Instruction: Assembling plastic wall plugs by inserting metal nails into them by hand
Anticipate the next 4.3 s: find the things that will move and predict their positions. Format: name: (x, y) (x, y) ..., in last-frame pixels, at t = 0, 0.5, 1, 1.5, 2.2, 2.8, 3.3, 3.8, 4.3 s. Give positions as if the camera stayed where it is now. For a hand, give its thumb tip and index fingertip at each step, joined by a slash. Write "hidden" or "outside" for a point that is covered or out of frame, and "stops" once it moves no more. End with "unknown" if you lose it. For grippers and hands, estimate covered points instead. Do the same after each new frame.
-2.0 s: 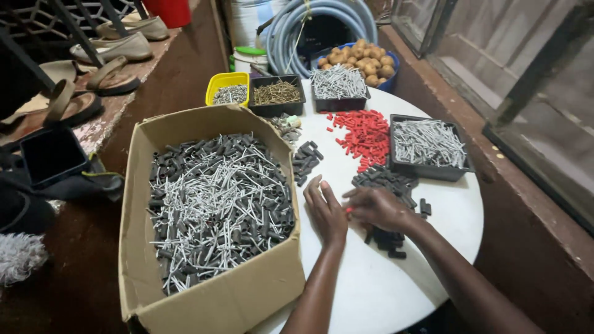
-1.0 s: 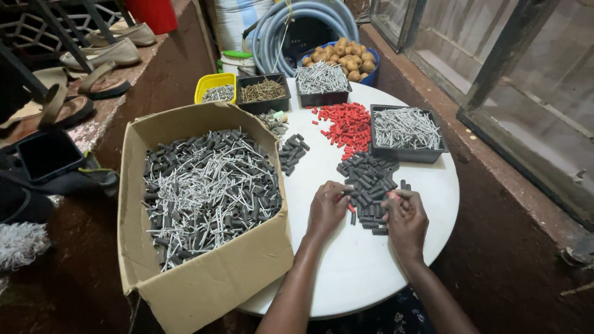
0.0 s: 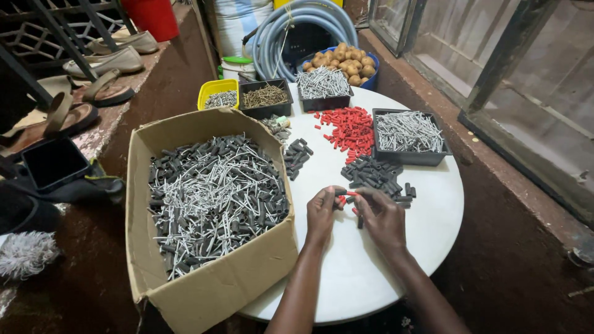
black plastic sleeve: (341, 192) (345, 193) (339, 187) (308, 169) stops
left hand: (331, 187)/(343, 188) (337, 188)/(348, 190) (333, 185)/(334, 180) (314, 188)/(304, 180) (328, 193)/(321, 183) (339, 204)/(338, 195) (340, 204)/(336, 198) (339, 197)/(337, 192) (343, 190)/(349, 186)
right hand: (354, 198)/(354, 192) (352, 197)/(351, 193) (341, 191)/(340, 180) (313, 169)/(312, 159) (345, 168)/(344, 158) (355, 203)/(352, 197) (357, 185)/(357, 178) (368, 187)/(368, 181) (365, 187)/(360, 187)

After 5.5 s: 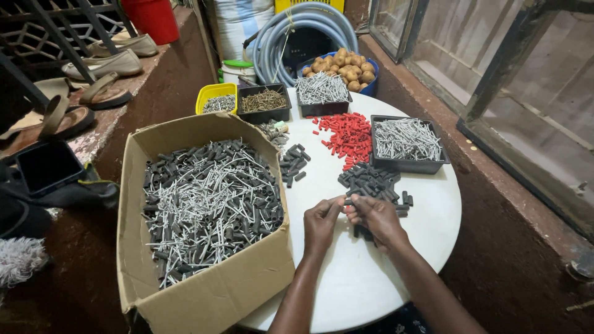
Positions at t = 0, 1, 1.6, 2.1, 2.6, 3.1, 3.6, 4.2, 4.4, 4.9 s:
black plastic sleeve: (348, 202) (301, 173) (299, 177) (299, 177) (299, 177) (299, 177) (299, 177) (299, 177) (299, 177) hidden
red plastic plug: (337, 208) (337, 208) (337, 208) (337, 208) (337, 208) (345, 196) hidden hidden hidden hidden
black plastic sleeve: hidden hidden hidden hidden hidden (374, 196) (358, 203) (324, 184) (305, 174) (303, 176)
left hand: (343, 199)/(348, 204) (317, 201)/(311, 189) (316, 202)/(310, 190) (328, 205)/(324, 191) (338, 214)/(329, 199) (343, 201)/(344, 195) (352, 205)/(353, 200) (321, 193)/(318, 187) (308, 196)/(298, 190) (311, 196)/(298, 188)
right hand: (353, 199)/(349, 200) (307, 168)/(309, 165) (313, 171)/(307, 158) (363, 169)/(362, 158) (390, 198)/(395, 193) (375, 196)/(372, 191) (366, 201)/(362, 200) (328, 182)/(329, 181) (305, 175)/(309, 170) (292, 171)/(294, 167)

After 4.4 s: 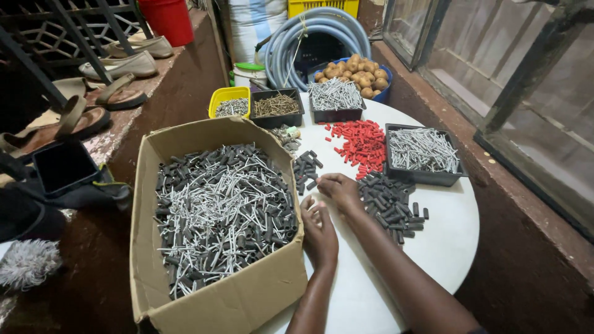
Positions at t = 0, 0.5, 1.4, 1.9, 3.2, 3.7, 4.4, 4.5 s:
red plastic plug: (361, 221) (361, 221) (361, 221) (361, 221) (347, 209) (343, 210) hidden hidden
black plastic sleeve: hidden hidden hidden hidden (338, 211) (337, 212) (326, 198) (323, 188)
left hand: (321, 205)/(310, 198) (325, 205)/(311, 196) (331, 211)/(315, 198) (339, 205)/(321, 192) (333, 205)/(332, 207) (329, 204)/(331, 208) (314, 204)/(315, 200) (313, 205)/(310, 202)
right hand: (318, 182)/(321, 177) (304, 178)/(306, 174) (376, 186)/(373, 178) (362, 192)/(362, 188) (351, 205)/(353, 199) (346, 208)/(349, 202) (332, 198)/(334, 191) (327, 188)/(329, 182)

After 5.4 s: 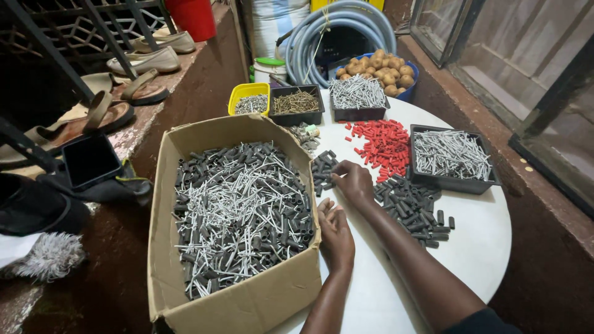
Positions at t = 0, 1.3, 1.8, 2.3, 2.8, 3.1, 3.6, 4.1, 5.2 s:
red plastic plug: hidden hidden hidden (386, 242) (378, 231) (380, 234) stops
black plastic sleeve: hidden hidden (419, 269) (403, 267) (388, 252) (391, 241) stops
left hand: (339, 211)/(328, 202) (340, 207)/(330, 200) (387, 236)/(381, 225) (387, 240)/(386, 237) (376, 225)/(377, 222) (379, 228)/(382, 227) (382, 228)/(384, 225) (383, 231)/(385, 228) (381, 227)/(382, 223)
right hand: (333, 177)/(332, 172) (316, 184)/(329, 182) (405, 219)/(412, 211) (390, 265)/(396, 256) (390, 257)/(395, 256) (396, 250)/(397, 246) (395, 251)/(397, 248) (399, 250)/(400, 246) (400, 249)/(398, 237)

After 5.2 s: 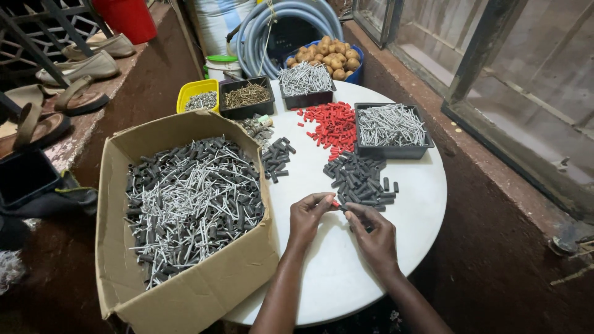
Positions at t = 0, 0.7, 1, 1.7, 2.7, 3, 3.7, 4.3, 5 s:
red plastic plug: (335, 203) (335, 205) (332, 202) (341, 190) (348, 202) (346, 203) (345, 201) (344, 199) hidden
left hand: (331, 197)/(334, 194) (332, 197)/(333, 197) (328, 194)/(329, 196) (337, 198)/(333, 192) (346, 207)/(351, 201) (337, 200)/(346, 205) (339, 202)/(348, 198) stops
right hand: (349, 214)/(347, 204) (345, 215)/(343, 210) (343, 214)/(344, 207) (339, 194)/(338, 186) (349, 206)/(347, 198) (347, 208)/(345, 199) (347, 209)/(346, 201) (351, 197)/(347, 201) (339, 210)/(343, 198)

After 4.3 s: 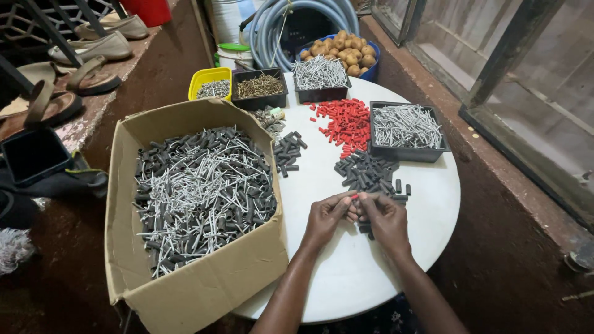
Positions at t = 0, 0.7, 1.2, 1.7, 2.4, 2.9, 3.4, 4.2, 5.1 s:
red plastic plug: (355, 197) hidden hidden (311, 163) hidden hidden hidden hidden hidden
black plastic sleeve: (354, 201) hidden hidden (317, 162) (294, 167) stops
left hand: (349, 199)/(355, 191) (348, 198)/(356, 192) (351, 197)/(355, 190) (311, 187)/(300, 178) (315, 184)/(304, 174) (326, 182)/(313, 171) (326, 183)/(314, 173) (311, 146)/(319, 138) (317, 146)/(326, 139)
right hand: (362, 195)/(358, 199) (349, 207)/(353, 196) (346, 213)/(351, 194) (309, 171)/(312, 157) (302, 157)/(297, 142) (349, 130)/(353, 130) (346, 135)/(343, 132) (335, 144)/(334, 132) (325, 146)/(320, 139)

